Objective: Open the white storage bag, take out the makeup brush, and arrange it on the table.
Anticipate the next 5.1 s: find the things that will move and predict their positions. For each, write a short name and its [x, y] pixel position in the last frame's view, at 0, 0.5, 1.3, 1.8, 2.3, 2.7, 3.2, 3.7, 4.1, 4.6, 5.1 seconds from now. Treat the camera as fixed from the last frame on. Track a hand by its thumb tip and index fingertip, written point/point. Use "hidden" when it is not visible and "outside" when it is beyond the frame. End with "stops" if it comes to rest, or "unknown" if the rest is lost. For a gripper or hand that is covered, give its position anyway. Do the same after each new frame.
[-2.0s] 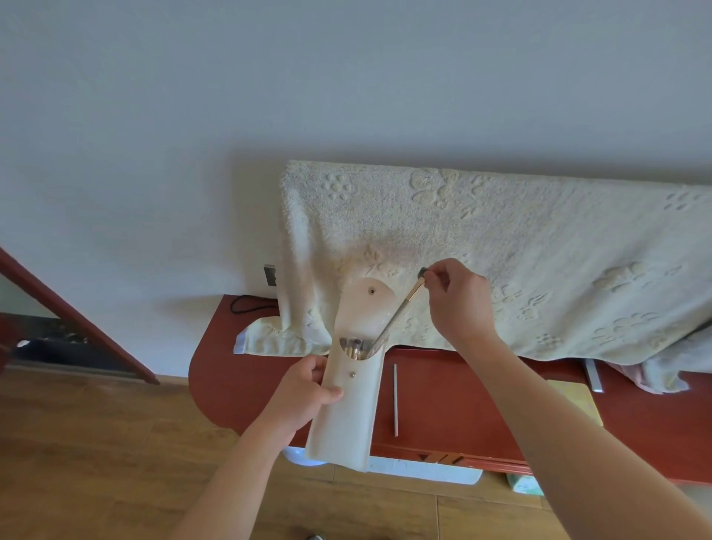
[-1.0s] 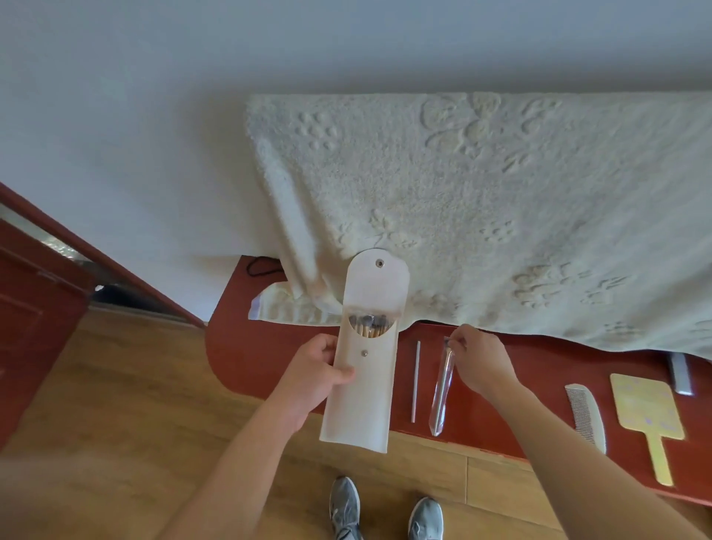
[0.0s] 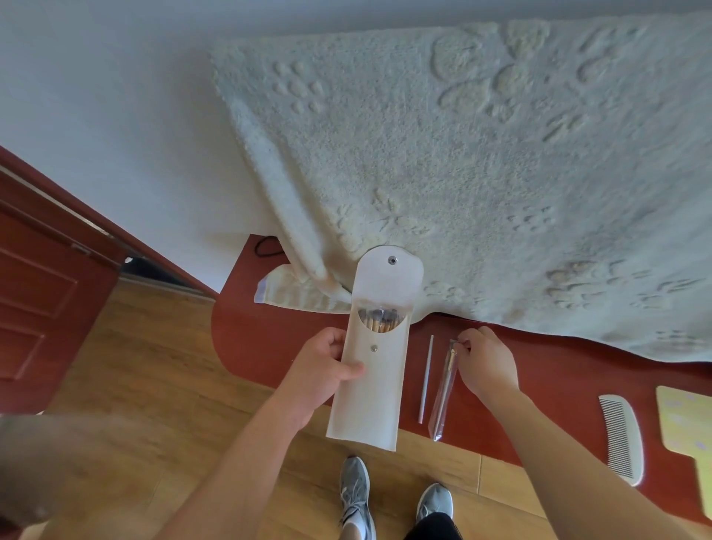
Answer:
white brush storage bag: [372, 375] [369, 383] [368, 410] [363, 413] [353, 422] [351, 423] [348, 423] [365, 387] [387, 378] [393, 384] [398, 394]
narrow makeup brush in clear sleeve: hidden hidden hidden hidden [394, 334] [404, 320] [437, 297] [470, 365] [475, 383] [467, 392] [464, 392]
left hand: [362, 369]/[359, 347] [360, 378]/[358, 352] [361, 401]/[365, 363] [351, 406]/[358, 368] [344, 415]/[349, 377] [341, 417]/[346, 381] [335, 417]/[343, 381] [355, 384]/[358, 346] [379, 375]/[378, 336] [383, 387]/[369, 311] [382, 391]/[365, 323]
right hand: [460, 342]/[460, 341] [464, 337]/[469, 323] [390, 345]/[395, 318] [382, 344]/[381, 341] [387, 326]/[386, 336] [413, 289]/[411, 300] [487, 244]/[480, 251] [505, 314]/[498, 318] [504, 338]/[497, 342] [490, 347]/[484, 352] [486, 348]/[483, 351]

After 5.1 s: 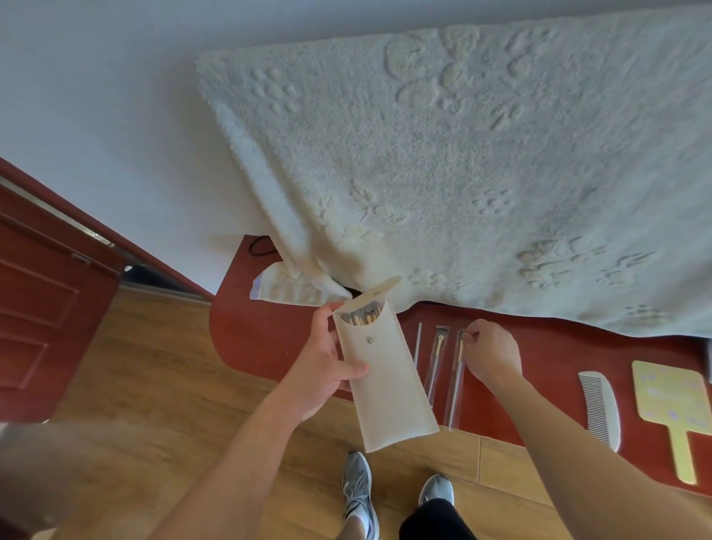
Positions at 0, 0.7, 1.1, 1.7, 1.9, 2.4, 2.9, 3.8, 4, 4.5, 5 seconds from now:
white brush storage bag: [384, 373] [365, 394] [279, 433] [71, 471] [78, 444] [130, 379] [241, 325] [291, 307] [296, 309] [307, 318] [284, 304]
left hand: [369, 371]/[351, 308] [365, 371]/[353, 313] [359, 363]/[351, 307] [333, 345]/[337, 314] [318, 333]/[323, 308] [300, 322]/[302, 298] [319, 314]/[317, 304] [336, 317]/[335, 308] [337, 317]/[337, 311] [338, 316]/[321, 313] [335, 322]/[330, 305]
right hand: [470, 332]/[468, 335] [465, 320]/[468, 315] [418, 282]/[421, 289] [342, 322]/[350, 324] [336, 322]/[339, 322] [380, 330]/[386, 322] [454, 352]/[461, 328] [461, 377]/[484, 330] [461, 377]/[486, 329] [462, 378]/[485, 330] [437, 344]/[450, 324]

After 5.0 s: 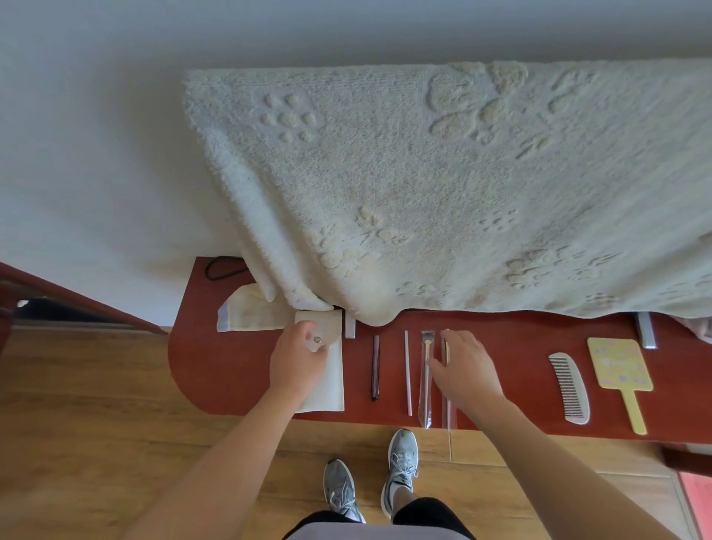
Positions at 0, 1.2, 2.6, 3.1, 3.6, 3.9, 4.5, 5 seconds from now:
thin white makeup pencil: [407, 373] [407, 373] [407, 373] [407, 373] [407, 373] [407, 373] [411, 352] [407, 357]
left hand: [324, 345]/[314, 326] [376, 340]/[375, 334] [367, 376]/[361, 368] [368, 379]/[362, 370] [368, 377]/[361, 363] [379, 351]/[373, 339] [404, 330]/[398, 319] [409, 327]/[408, 321]
right hand: [433, 353]/[440, 331] [373, 378]/[377, 385] [380, 372]/[386, 379] [377, 376]/[383, 378] [383, 375]/[389, 381] [403, 369]/[409, 371] [416, 370]/[413, 374] [413, 377]/[412, 384]

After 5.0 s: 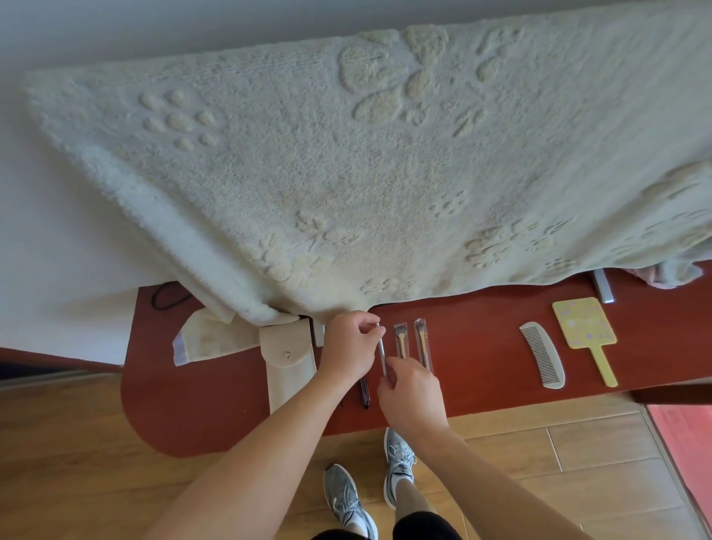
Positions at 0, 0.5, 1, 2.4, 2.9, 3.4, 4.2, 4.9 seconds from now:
thin white makeup pencil: [383, 355] [362, 378] [363, 379] [377, 356] stops
small white pencil cap: hidden hidden [326, 358] [338, 360] [337, 360] hidden hidden [371, 460]
left hand: [379, 325]/[378, 318] [350, 335]/[353, 331] [326, 349]/[328, 340] [347, 357]/[341, 349] [348, 356]/[340, 347] [337, 353]/[330, 344] [349, 375]/[343, 343] [505, 438]/[484, 383]
right hand: [391, 377]/[390, 384] [376, 397]/[371, 405] [375, 399]/[372, 414] [380, 370]/[382, 377] [377, 370]/[382, 374] [372, 366]/[378, 354] [421, 401]/[426, 372] [638, 484]/[619, 442]

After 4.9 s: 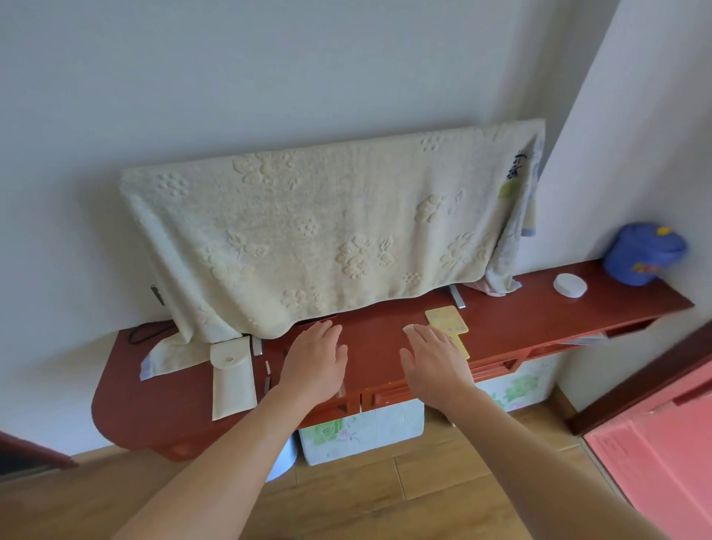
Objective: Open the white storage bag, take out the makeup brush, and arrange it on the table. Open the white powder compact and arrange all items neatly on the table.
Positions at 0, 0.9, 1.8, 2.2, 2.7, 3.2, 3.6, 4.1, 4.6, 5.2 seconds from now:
left hand: [343, 341]/[337, 321] [450, 337]/[451, 324] [607, 323]/[596, 306] [603, 280]/[594, 271] [611, 258]/[595, 253] [580, 265]/[564, 260] [576, 284]/[552, 270] [576, 296]/[552, 284] stops
right hand: [405, 346]/[407, 337] [525, 373]/[527, 364] outside/[705, 375] [696, 307]/[683, 309] [673, 264]/[663, 258] [623, 262]/[612, 252] [596, 280]/[577, 263] [584, 292]/[564, 276] [582, 291]/[563, 275] [575, 265]/[565, 269]

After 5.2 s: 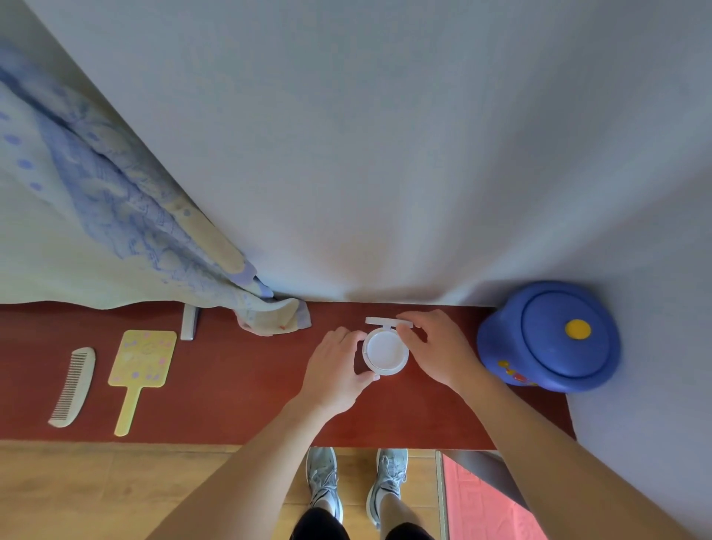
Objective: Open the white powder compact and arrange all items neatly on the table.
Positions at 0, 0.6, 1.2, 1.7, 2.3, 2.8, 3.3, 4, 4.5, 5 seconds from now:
left hand: [379, 373]/[366, 338] [380, 371]/[366, 338] [365, 370]/[342, 322] [328, 378]/[313, 324] [268, 426]/[256, 369] [142, 532]/[137, 460] outside outside outside outside
right hand: [400, 325]/[393, 320] [401, 311]/[396, 315] [411, 333]/[421, 307] [406, 365]/[418, 328] [386, 431]/[394, 396] [310, 510]/[320, 453] outside outside outside outside

